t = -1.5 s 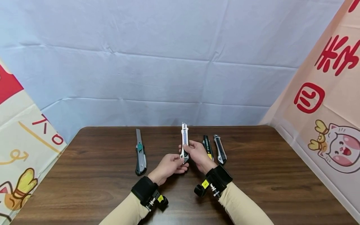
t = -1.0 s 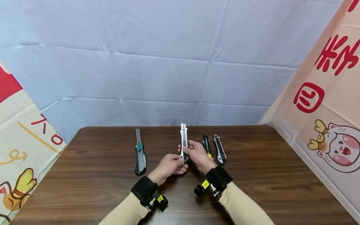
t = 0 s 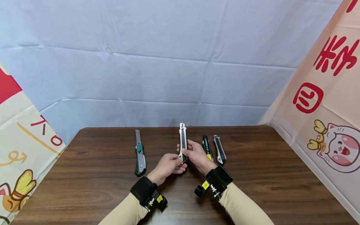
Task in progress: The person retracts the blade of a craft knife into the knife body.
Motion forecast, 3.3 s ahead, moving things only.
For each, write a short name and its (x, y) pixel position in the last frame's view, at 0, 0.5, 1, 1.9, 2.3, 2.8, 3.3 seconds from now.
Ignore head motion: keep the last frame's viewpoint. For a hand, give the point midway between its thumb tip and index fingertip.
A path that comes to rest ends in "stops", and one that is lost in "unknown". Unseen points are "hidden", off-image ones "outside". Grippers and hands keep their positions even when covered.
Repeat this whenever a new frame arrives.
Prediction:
silver and black craft knife: (183, 144) (184, 144) (192, 145) (196, 149) (196, 150) stops
left hand: (188, 160) (188, 160) (196, 161) (198, 160) (194, 159) (192, 158) (191, 157)
right hand: (185, 145) (187, 145) (195, 147) (201, 149) (199, 152) stops

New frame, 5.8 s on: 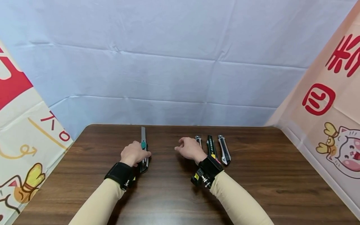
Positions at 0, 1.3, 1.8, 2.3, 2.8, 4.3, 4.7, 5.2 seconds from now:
craft knife with teal slider: (144, 156) (176, 153) (180, 151) (184, 150) stops
left hand: (148, 151) (181, 148) (186, 146) (186, 148) (188, 153) stops
right hand: (181, 145) (182, 141) (184, 141) (189, 137) (189, 135) stops

